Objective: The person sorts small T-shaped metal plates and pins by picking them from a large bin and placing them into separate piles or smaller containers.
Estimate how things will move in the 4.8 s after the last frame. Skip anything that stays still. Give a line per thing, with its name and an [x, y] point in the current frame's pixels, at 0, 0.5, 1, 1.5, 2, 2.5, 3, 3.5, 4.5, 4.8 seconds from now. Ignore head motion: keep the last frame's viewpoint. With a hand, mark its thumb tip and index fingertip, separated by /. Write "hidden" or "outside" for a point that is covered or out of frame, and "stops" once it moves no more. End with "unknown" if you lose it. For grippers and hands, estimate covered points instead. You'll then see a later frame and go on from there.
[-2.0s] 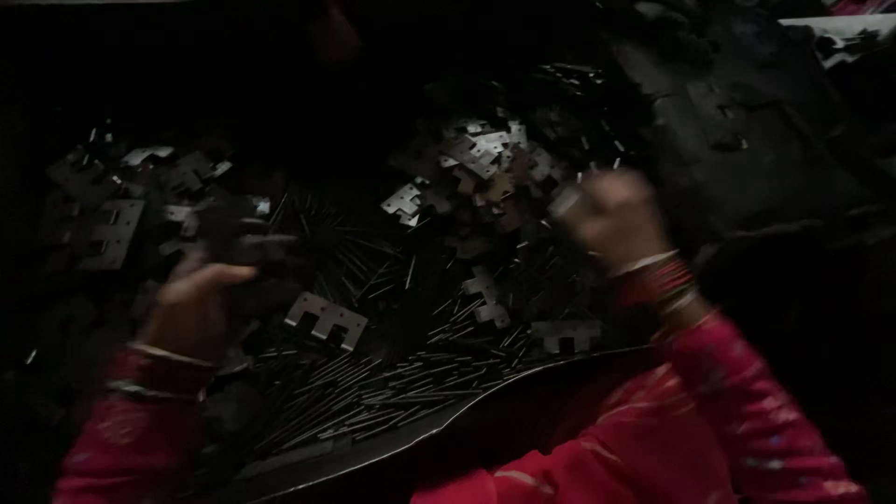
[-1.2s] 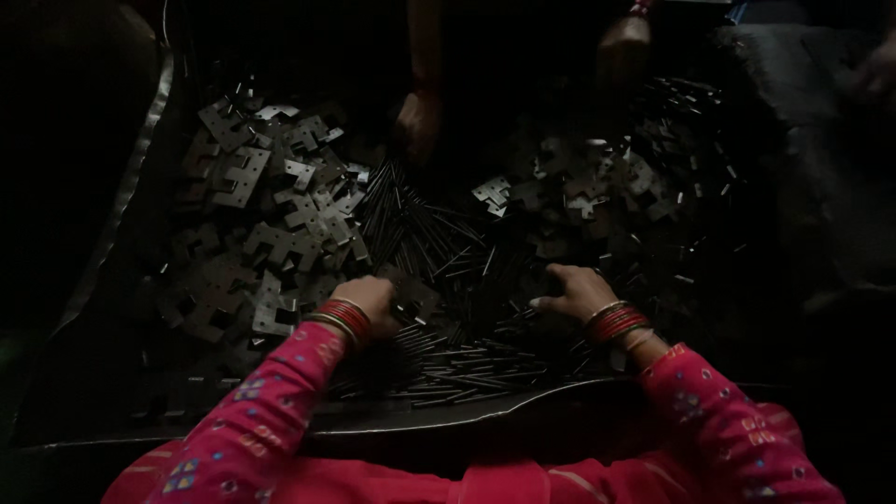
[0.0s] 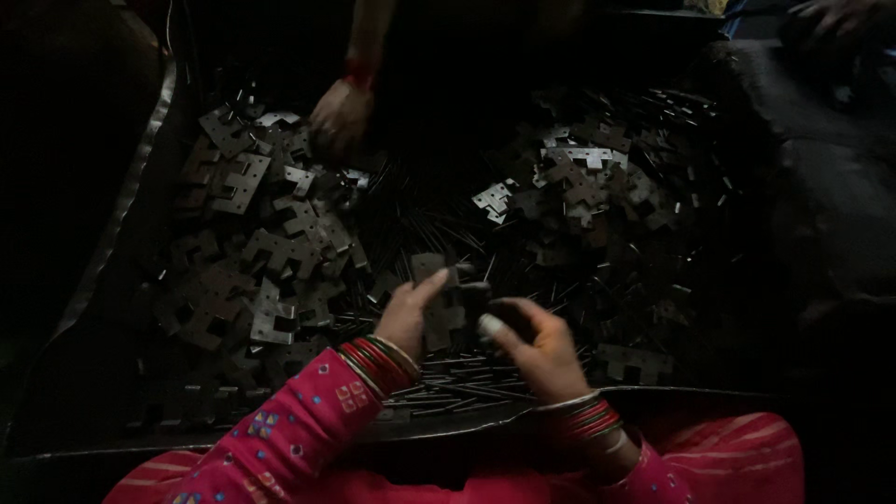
notched metal hinge plate: [438, 301] [535, 274] [890, 155] [856, 156] stops
T-shaped metal hinge plate: [468, 305] [552, 275] outside [871, 157] stops
notched metal hinge plate: hidden hidden [434, 242] [464, 307] [387, 274] [410, 271] [413, 287] [450, 305] [562, 259] outside
T-shaped metal hinge plate: hidden hidden hidden hidden hidden [549, 283] [536, 278] [471, 301] [571, 265] outside
left hand: [446, 271]/[464, 284] [395, 310]/[415, 283] [414, 247]/[405, 233] [440, 308]/[450, 311] [390, 283]/[380, 274] [412, 296]/[412, 290] [424, 264]/[415, 272] [440, 251]/[478, 290] [310, 208]/[292, 194] [284, 206]/[280, 201]
right hand: [486, 326]/[485, 313] [552, 285]/[554, 267] [879, 133]/outside [590, 277]/[587, 254] [630, 258]/[635, 240] [551, 296]/[575, 287] [535, 282]/[538, 272] [479, 296]/[471, 267] [565, 279]/[566, 264] outside

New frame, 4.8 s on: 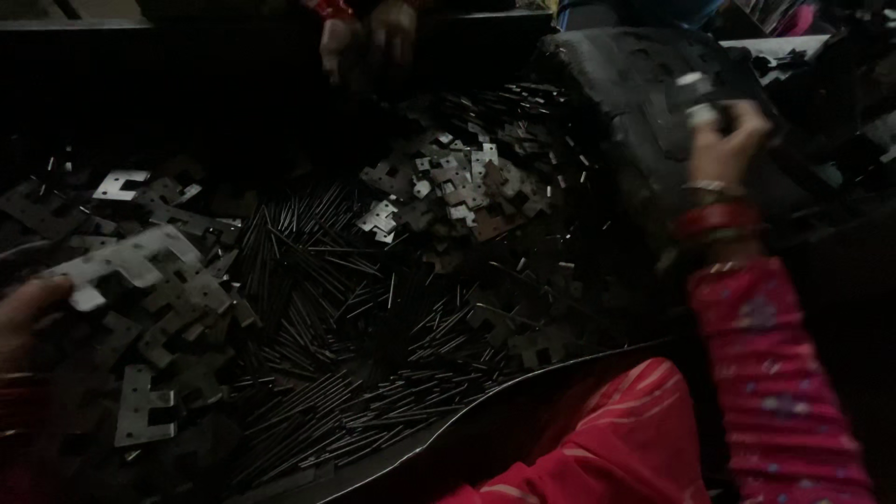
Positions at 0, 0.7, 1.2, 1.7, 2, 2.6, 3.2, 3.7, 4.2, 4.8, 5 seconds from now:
notched metal hinge plate: [696, 101] [657, 152] [657, 152] [657, 152] [657, 152] hidden hidden hidden hidden hidden hidden
T-shaped metal hinge plate: [713, 106] [674, 152] [674, 152] [674, 152] [674, 152] hidden hidden hidden hidden hidden hidden
notched metal hinge plate: [129, 266] [382, 388] [245, 323] [308, 335] [316, 329] [286, 317] [322, 335] [367, 339] [401, 317] [679, 144] [681, 150]
T-shaped metal hinge plate: hidden hidden [483, 228] [475, 261] [463, 292] [433, 296] [346, 342] [390, 328] [421, 311] [697, 144] [699, 152]
notched metal hinge plate: hidden hidden hidden hidden hidden hidden hidden hidden hidden [180, 252] [251, 260]
left hand: [126, 288]/[123, 283] [380, 388]/[403, 368] [268, 326]/[258, 309] [294, 341]/[300, 321] [305, 336]/[310, 325] [308, 300]/[314, 298] [292, 296]/[342, 311] [314, 296]/[281, 309] [209, 289]/[181, 279] [151, 280]/[161, 276] [256, 300]/[272, 291]
right hand: [710, 80]/[738, 62] [459, 251]/[480, 231] [458, 240]/[482, 218] [475, 258]/[485, 248] [485, 272]/[485, 264] [463, 307]/[460, 288] [330, 394]/[344, 348] [396, 347]/[394, 326] [425, 329]/[425, 304] [687, 134]/[739, 118] [580, 180]/[609, 170]

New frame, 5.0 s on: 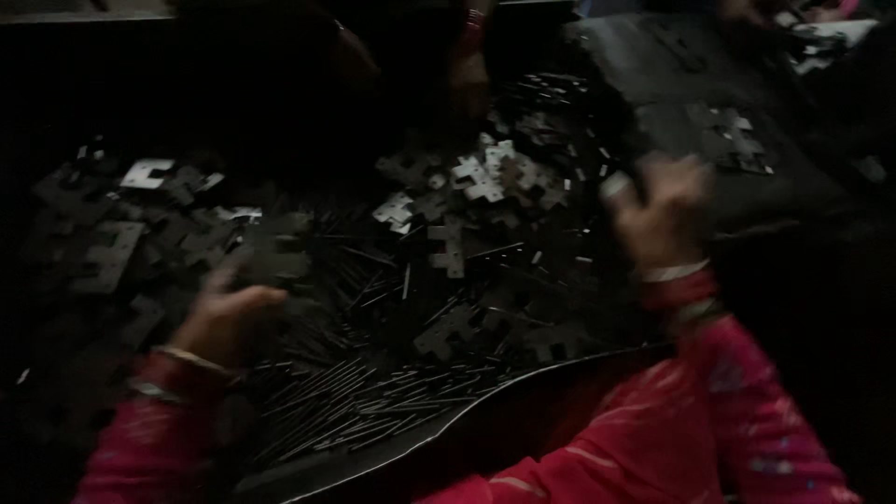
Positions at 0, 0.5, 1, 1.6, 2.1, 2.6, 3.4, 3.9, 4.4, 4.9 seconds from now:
notched metal hinge plate: [273, 249] [240, 267] [381, 307] [383, 304] [260, 284] [338, 318] [398, 324] [512, 243] [727, 144] [717, 145]
T-shaped metal hinge plate: hidden hidden [498, 302] [496, 299] [481, 279] [361, 325] [417, 315] [535, 244] [747, 143] [732, 143]
notched metal hinge plate: hidden hidden hidden hidden hidden hidden [217, 280] [125, 257] [152, 278] [271, 284]
left hand: [278, 288]/[294, 280] [247, 269]/[259, 253] [393, 318]/[375, 307] [403, 319]/[390, 302] [256, 246]/[263, 251] [306, 275]/[352, 286] [241, 285]/[190, 271] [132, 253]/[139, 239] [122, 249]/[139, 217] [302, 291]/[294, 296]
right hand: [604, 171]/[635, 160] [427, 346]/[421, 309] [498, 307]/[508, 285] [488, 313]/[493, 292] [479, 291]/[489, 267] [349, 364]/[366, 325] [410, 336]/[409, 320] [537, 260]/[542, 245] [707, 112]/[772, 93] [506, 243]/[506, 229]

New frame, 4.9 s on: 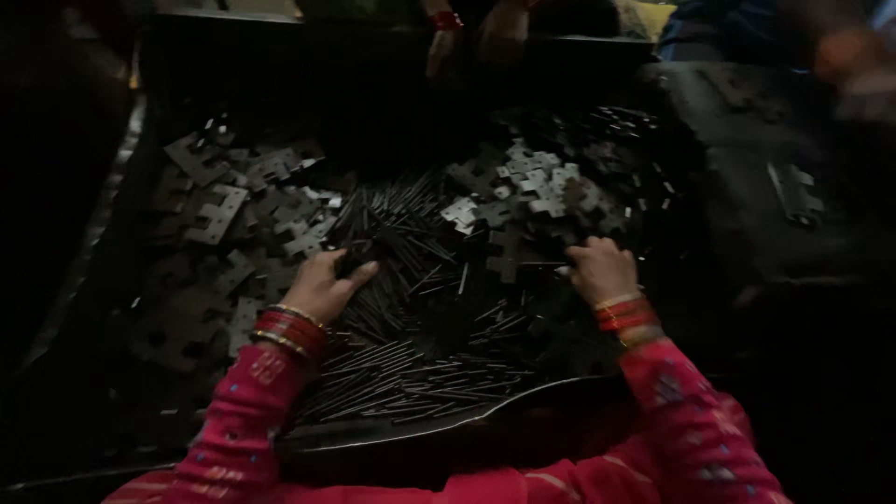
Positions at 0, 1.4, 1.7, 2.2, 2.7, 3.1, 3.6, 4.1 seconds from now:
notched metal hinge plate: [350, 262] [344, 264] [419, 311] [440, 313] [546, 276] [777, 182] [788, 193] [788, 193]
T-shaped metal hinge plate: [563, 262] [517, 264] [440, 304] [456, 311] [564, 276] [800, 180] [802, 195] [802, 195]
notched metal hinge plate: hidden hidden hidden hidden hidden [306, 250] [449, 309] [360, 243]
T-shaped metal hinge plate: hidden hidden hidden hidden hidden hidden [508, 264] [514, 290]
left hand: [376, 272]/[365, 276] [357, 246]/[362, 250] [410, 269]/[436, 290] [436, 271]/[453, 292] [317, 285]/[311, 271] [297, 245]/[304, 229] [427, 327]/[442, 284] [386, 250]/[366, 229]
right hand: [564, 259]/[566, 246] [526, 293]/[538, 269] [446, 284]/[454, 264] [455, 321]/[450, 307] [559, 271]/[564, 255] [791, 164]/[829, 158] [500, 260]/[531, 254] [519, 305]/[530, 287]

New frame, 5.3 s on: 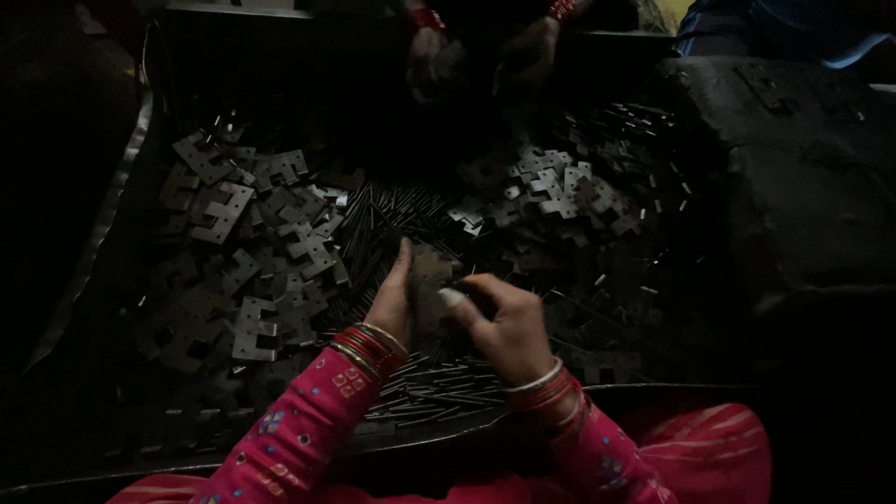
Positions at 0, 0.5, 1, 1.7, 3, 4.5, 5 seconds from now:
notched metal hinge plate: [427, 291] [474, 305] [774, 152] [790, 170] hidden hidden hidden
T-shaped metal hinge plate: [451, 294] [491, 301] [797, 150] [807, 175] hidden hidden hidden
notched metal hinge plate: hidden hidden [326, 260] [460, 283] [399, 237] [492, 292] [802, 173]
T-shaped metal hinge plate: hidden hidden hidden hidden [535, 283] [509, 290] [822, 172]
left hand: [413, 248]/[449, 272] [427, 269]/[408, 264] [338, 280]/[313, 250] [427, 300]/[450, 268] [418, 255]/[417, 251] [326, 309]/[308, 264] [254, 194]/[273, 201]
right hand: [458, 295]/[464, 287] [493, 318]/[489, 306] [785, 125]/[804, 118] [559, 246]/[580, 228] [554, 299]/[554, 293] [516, 304]/[517, 287] [823, 149]/[878, 136]

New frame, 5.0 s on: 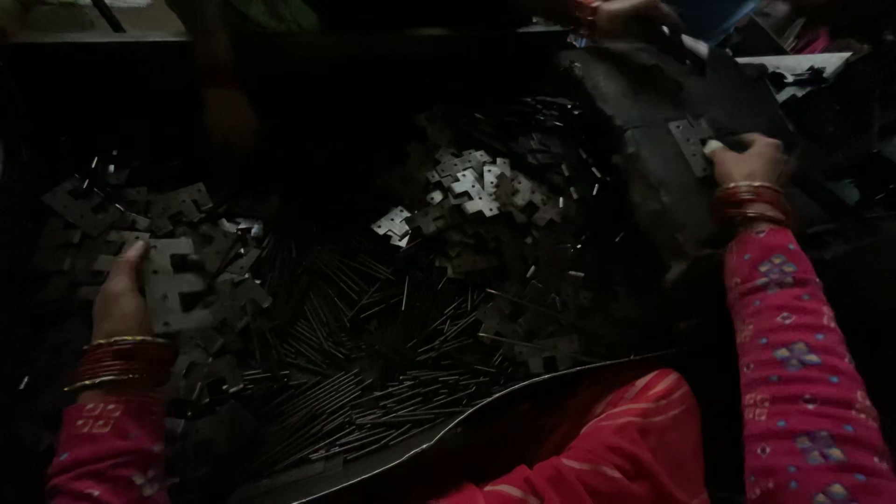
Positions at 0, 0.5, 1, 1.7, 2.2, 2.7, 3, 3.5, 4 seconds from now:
notched metal hinge plate: [171, 284] [396, 353] [380, 326] [345, 304] [376, 321] [604, 142] [689, 138] hidden hidden
T-shaped metal hinge plate: hidden [495, 204] [471, 266] [451, 288] [396, 318] [622, 140] [706, 138] hidden hidden
notched metal hinge plate: hidden hidden hidden hidden hidden hidden hidden [265, 309] [270, 272]
T-shaped metal hinge plate: hidden hidden hidden hidden hidden hidden hidden [495, 177] [477, 210]
left hand: [149, 237]/[177, 240] [393, 328]/[385, 325] [364, 338]/[368, 315] [355, 283]/[351, 289] [370, 280]/[398, 292] [291, 314]/[258, 296] [290, 322]/[283, 306] [291, 333]/[284, 326] [286, 280]/[272, 251]
right hand: [701, 122]/[742, 105] [462, 216]/[476, 182] [480, 261]/[489, 254] [451, 282]/[454, 271] [413, 321]/[415, 305] [617, 142]/[636, 124] [682, 139]/[739, 112] [447, 212]/[470, 180] [466, 246]/[464, 230]

